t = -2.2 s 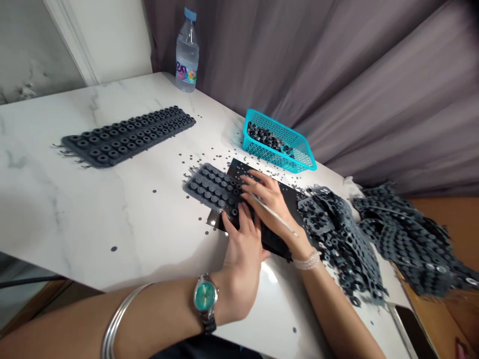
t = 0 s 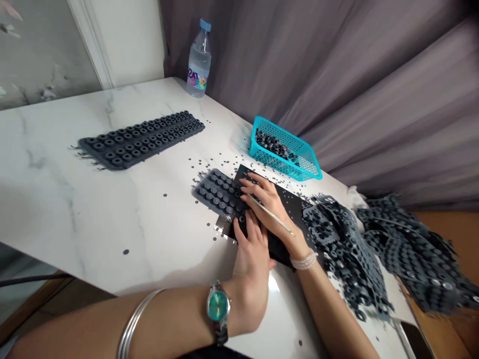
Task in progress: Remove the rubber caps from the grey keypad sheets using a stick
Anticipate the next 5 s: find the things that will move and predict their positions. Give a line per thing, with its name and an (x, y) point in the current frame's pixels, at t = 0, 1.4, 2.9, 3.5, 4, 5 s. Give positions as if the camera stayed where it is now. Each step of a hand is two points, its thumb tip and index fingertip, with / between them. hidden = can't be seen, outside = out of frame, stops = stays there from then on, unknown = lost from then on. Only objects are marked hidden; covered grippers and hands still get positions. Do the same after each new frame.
thin silver stick tool: (272, 215) (273, 218) (263, 201) (251, 211) (245, 212) (247, 221)
left hand: (269, 255)/(261, 220) (270, 256)/(261, 222) (222, 177)/(221, 163) (220, 187)/(224, 172) stops
right hand: (244, 194)/(239, 190) (245, 196)/(240, 193) (244, 180)/(240, 177) (231, 192)/(229, 187) (234, 186)/(231, 186) (227, 196)/(224, 194)

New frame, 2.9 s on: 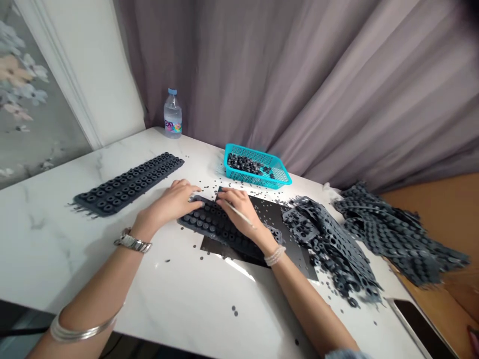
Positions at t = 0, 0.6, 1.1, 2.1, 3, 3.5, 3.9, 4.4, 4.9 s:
thin silver stick tool: (240, 214) (233, 226) (228, 229) (230, 235) (224, 224) (224, 226) (237, 216) (230, 225) (236, 211)
left hand: (202, 202)/(202, 190) (203, 211)/(206, 197) stops
right hand: (220, 201)/(218, 199) (212, 213)/(210, 209) (214, 207)/(212, 208) (209, 218)/(206, 217) (206, 210)/(204, 207) (206, 207)/(204, 207) (216, 201)/(214, 200) (208, 209)/(204, 206) (221, 198)/(219, 197)

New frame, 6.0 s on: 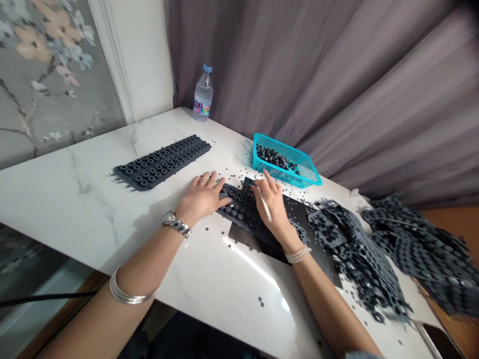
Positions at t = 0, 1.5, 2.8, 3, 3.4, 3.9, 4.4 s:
thin silver stick tool: (265, 204) (255, 215) (320, 220) (352, 247) (340, 293) (328, 301) (331, 289)
left hand: (230, 196)/(223, 178) (223, 193)/(223, 178) (222, 192)/(229, 174) (212, 183)/(221, 165) (285, 242)/(291, 230) (292, 274)/(297, 251) (290, 277)/(294, 252)
right hand: (254, 188)/(249, 188) (231, 198)/(226, 194) (299, 198)/(294, 195) (324, 218)/(317, 216) (312, 256)/(306, 246) (302, 259)/(295, 253) (317, 252)/(310, 244)

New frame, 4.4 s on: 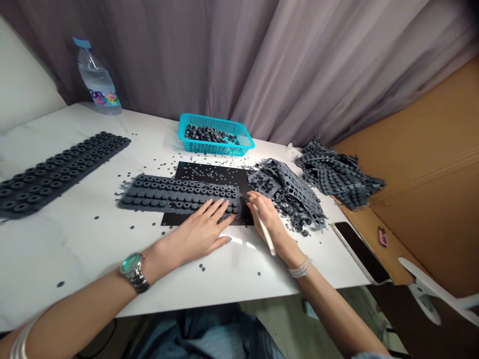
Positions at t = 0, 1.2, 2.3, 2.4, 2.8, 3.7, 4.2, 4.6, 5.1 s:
thin silver stick tool: (264, 230) (270, 232) (266, 246) (270, 247) (263, 250) (262, 251) (254, 248) (263, 249) (256, 250)
right hand: (250, 206)/(245, 202) (251, 209)/(248, 204) (244, 219)/(240, 216) (246, 220)/(241, 216) (242, 223)/(238, 220) (237, 223)/(233, 221) (239, 219)/(233, 218) (240, 219)/(237, 216) (236, 223)/(230, 221)

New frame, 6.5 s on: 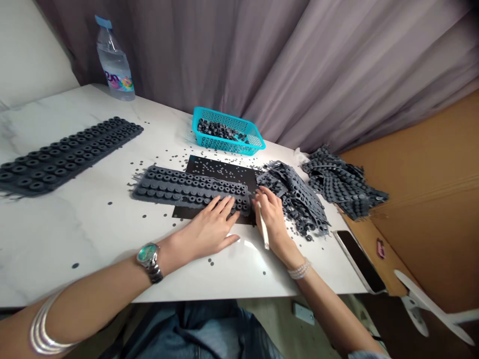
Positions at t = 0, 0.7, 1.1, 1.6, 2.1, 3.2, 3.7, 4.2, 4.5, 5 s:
thin silver stick tool: (263, 226) (260, 239) (254, 235) (261, 240) (255, 233) (281, 218) (268, 250) (259, 249) (266, 241) (262, 250)
right hand: (255, 204)/(251, 198) (238, 212)/(234, 209) (245, 205)/(239, 204) (241, 212)/(237, 210) (245, 206)/(240, 204) (261, 199)/(257, 198) (241, 221)/(238, 219) (241, 221)/(235, 219) (249, 213)/(244, 210) (241, 221)/(236, 220)

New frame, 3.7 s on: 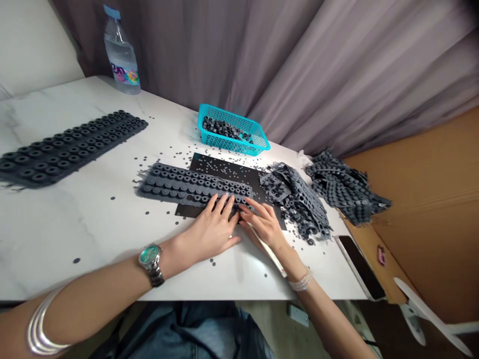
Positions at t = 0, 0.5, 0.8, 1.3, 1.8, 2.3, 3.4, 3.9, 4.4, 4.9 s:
thin silver stick tool: (270, 252) (261, 251) (268, 243) (264, 252) (271, 231) (260, 241) (264, 236) (256, 239) (259, 240) (258, 236)
right hand: (244, 221)/(240, 219) (243, 222)/(237, 219) (252, 213)/(246, 211) (244, 222)/(238, 220) (261, 205)/(257, 200) (237, 212)/(234, 211) (242, 209)/(238, 206) (237, 210)/(232, 207) (236, 212)/(232, 209) (240, 207)/(234, 204)

